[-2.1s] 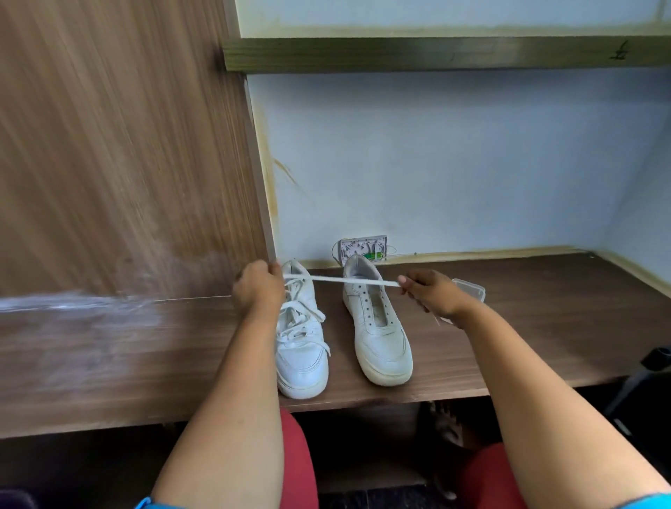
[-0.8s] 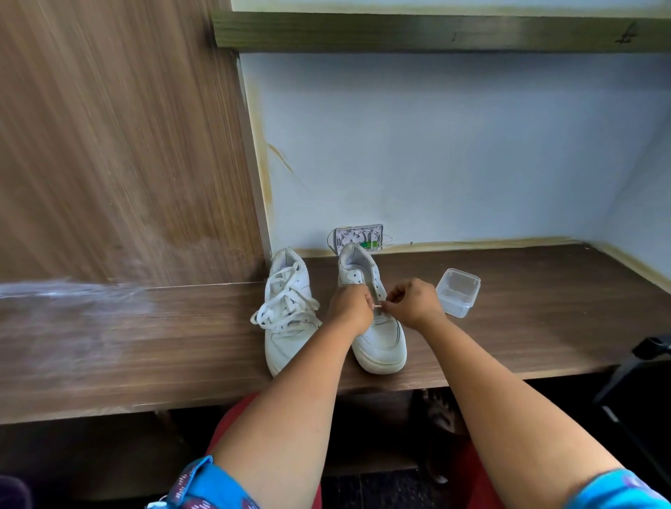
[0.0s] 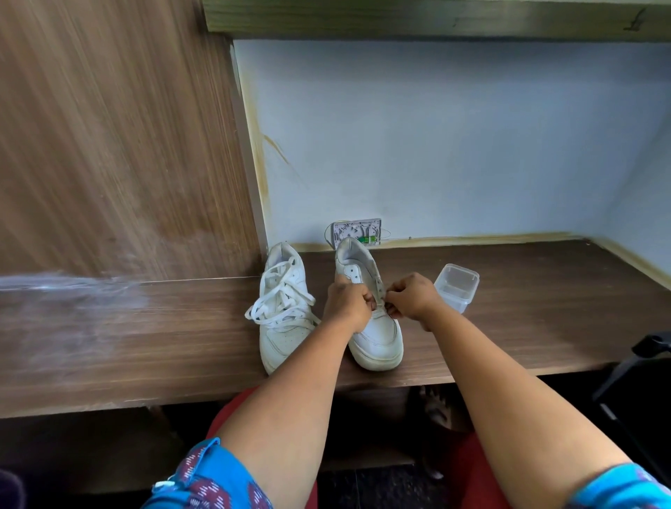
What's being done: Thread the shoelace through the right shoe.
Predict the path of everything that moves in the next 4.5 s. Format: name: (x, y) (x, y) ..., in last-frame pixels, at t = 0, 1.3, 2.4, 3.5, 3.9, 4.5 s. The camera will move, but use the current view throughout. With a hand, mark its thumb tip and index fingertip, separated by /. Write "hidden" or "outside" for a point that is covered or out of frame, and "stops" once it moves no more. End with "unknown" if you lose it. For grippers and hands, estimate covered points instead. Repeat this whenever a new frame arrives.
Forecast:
white shoelace: (382, 305) (389, 310) (403, 317) (350, 284) (349, 306) (383, 297)
left hand: (369, 300)/(368, 297) (377, 299)/(372, 301) (377, 298)/(371, 301) (309, 214)/(307, 230) (313, 189)/(314, 204) (351, 246)/(353, 266)
right hand: (393, 299)/(389, 306) (392, 304)/(396, 310) (387, 279)/(399, 284) (412, 269)/(427, 271) (386, 272)/(390, 279) (428, 234)/(424, 244)

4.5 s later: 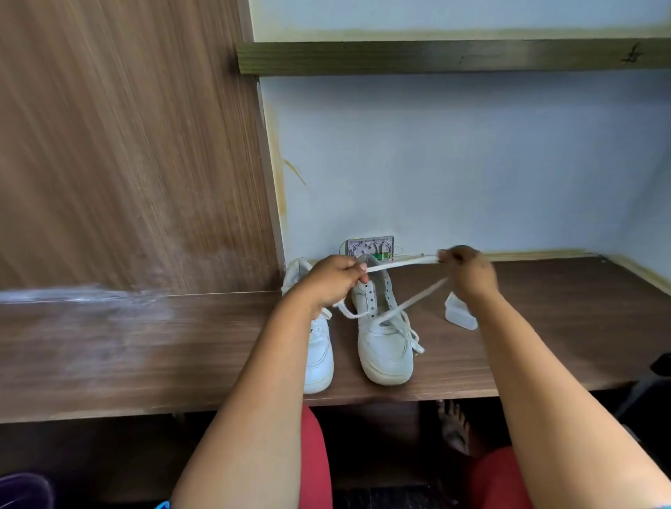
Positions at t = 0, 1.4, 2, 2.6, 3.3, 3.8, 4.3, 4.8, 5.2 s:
white shoelace: (396, 311) (410, 334) (416, 350) (393, 336) (389, 335) (373, 329) (381, 324) (369, 325) (365, 326)
left hand: (366, 262)/(368, 281) (384, 302)/(378, 296) (381, 304)/(369, 314) (372, 314)/(368, 314) (371, 324)/(353, 325) (377, 324)/(353, 324) (367, 325)/(345, 326) (355, 326)/(327, 328) (307, 356)/(297, 356)
right hand: (439, 251)/(436, 261) (382, 292)/(383, 309) (387, 321)/(382, 319) (375, 321)/(377, 322) (377, 321)/(380, 322) (377, 321)/(382, 325) (375, 320)/(388, 327) (380, 315)/(389, 329) (380, 313)/(391, 328)

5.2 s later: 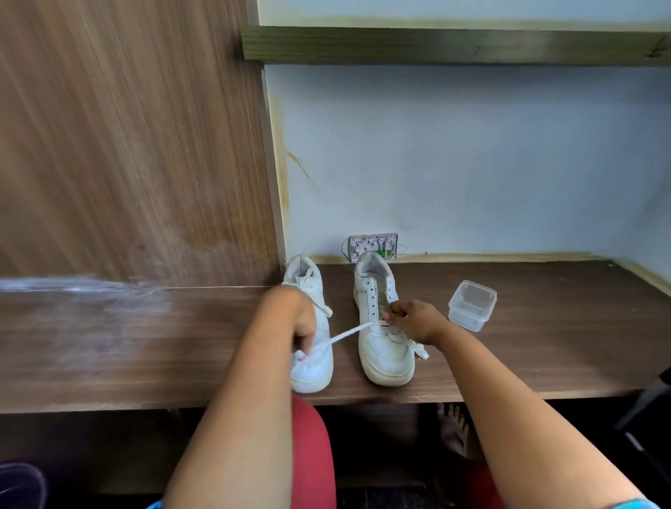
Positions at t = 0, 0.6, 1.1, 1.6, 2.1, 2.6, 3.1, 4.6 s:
white shoelace: (367, 325) (369, 322) (369, 324) (380, 329) (384, 335) (375, 332) (378, 330) (362, 354)
left hand: (307, 355)/(296, 354) (305, 336)/(299, 328) (325, 338)/(318, 340) (370, 324)/(366, 333) (357, 323)/(353, 327) (352, 328)/(356, 326) (349, 292)/(345, 310) (358, 267)/(361, 280)
right hand: (382, 312)/(393, 328) (384, 324)/(386, 323) (385, 316)/(389, 324) (382, 330)/(397, 317) (408, 334)/(422, 321) (392, 321)/(395, 337) (412, 293)/(424, 315) (402, 374)/(411, 364)

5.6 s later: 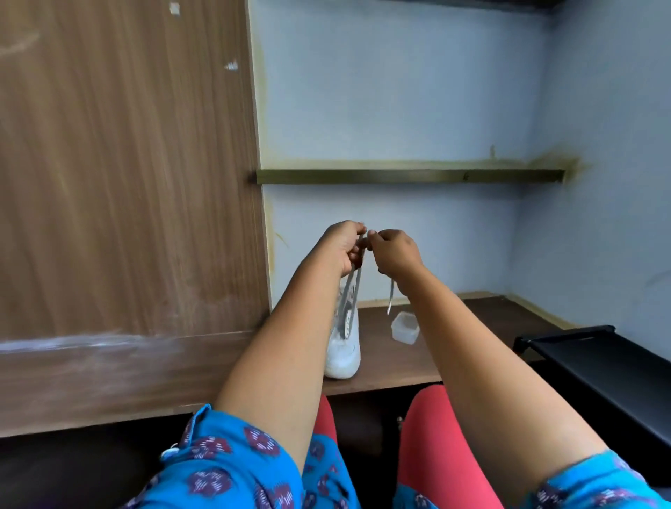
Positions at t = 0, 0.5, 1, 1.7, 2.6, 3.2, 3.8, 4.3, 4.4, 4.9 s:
white shoelace: (352, 289) (361, 247) (359, 235) (342, 341) (354, 342) (348, 341) (359, 213) (356, 202) (358, 198) (352, 335)
white sneaker with open eyelets: (344, 336) (344, 336) (344, 336) (344, 336) (341, 316) (344, 307) stops
left hand: (358, 232)/(363, 234) (362, 70)/(344, 81) (363, 28)/(373, 30) (325, 323)/(330, 322) (354, 351)/(329, 331) (333, 322)/(326, 321) (348, 146)/(362, 118) (352, 0)/(358, 29) outside/(360, 19) (341, 188)/(340, 203)
right hand: (373, 229)/(365, 248) (384, 155)/(402, 153) (396, 135)/(400, 144) (372, 314)/(365, 323) (365, 339)/(367, 345) (374, 314)/(368, 312) (378, 96)/(382, 85) (386, 80)/(390, 76) (385, 76)/(387, 72) (381, 220)/(374, 224)

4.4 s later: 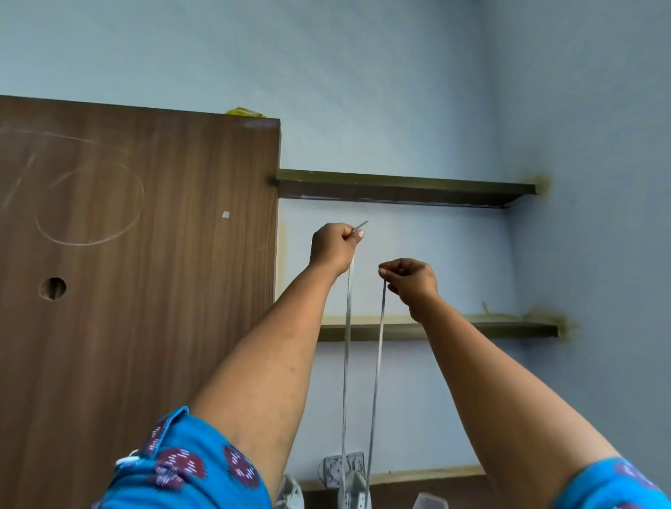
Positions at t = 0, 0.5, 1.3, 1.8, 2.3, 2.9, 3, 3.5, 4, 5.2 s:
white shoelace: (363, 373) outside outside outside (366, 414) (371, 359) (369, 357) (371, 355) (372, 396) outside
white sneaker with open eyelets: (355, 494) (355, 494) outside (350, 505) stops
left hand: (360, 229)/(359, 241) (347, 356)/(346, 369) outside (351, 464)/(341, 482) (353, 292)/(364, 295) (374, 247)/(373, 247) (375, 244)/(374, 245) (378, 247)/(376, 246) (374, 279)/(375, 281) outside
right hand: (380, 273)/(381, 271) (386, 384)/(380, 389) outside (398, 495)/(395, 494) (380, 289)/(374, 288) (375, 242)/(375, 239) (374, 241)/(376, 238) (377, 243)/(376, 241) (375, 275)/(373, 272) outside

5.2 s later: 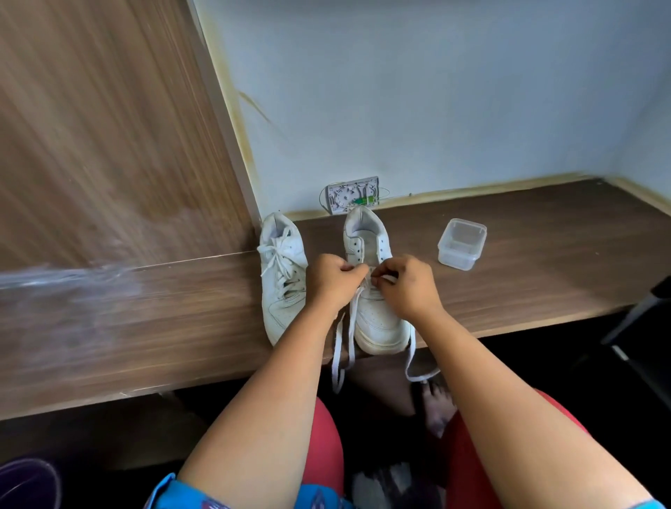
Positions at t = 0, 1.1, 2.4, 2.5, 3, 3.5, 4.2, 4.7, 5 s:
white shoelace: (363, 292) (359, 289) (354, 280) (352, 283) (351, 284) (354, 290) (358, 291) (353, 284) (359, 290)
left hand: (366, 269)/(359, 286) (360, 280)/(354, 282) (302, 266)/(296, 269) (290, 279)/(276, 275) (349, 276)/(341, 283) (362, 287)/(349, 288) (362, 297)/(358, 296) (330, 272)/(339, 271) (351, 281)/(349, 270)
right hand: (380, 280)/(375, 280) (370, 280)/(370, 279) (374, 275)/(376, 282) (374, 275)/(375, 283) (379, 282)/(375, 276) (383, 289)/(376, 284) (391, 280)/(392, 274) (384, 282)/(384, 287) (372, 287)/(371, 286)

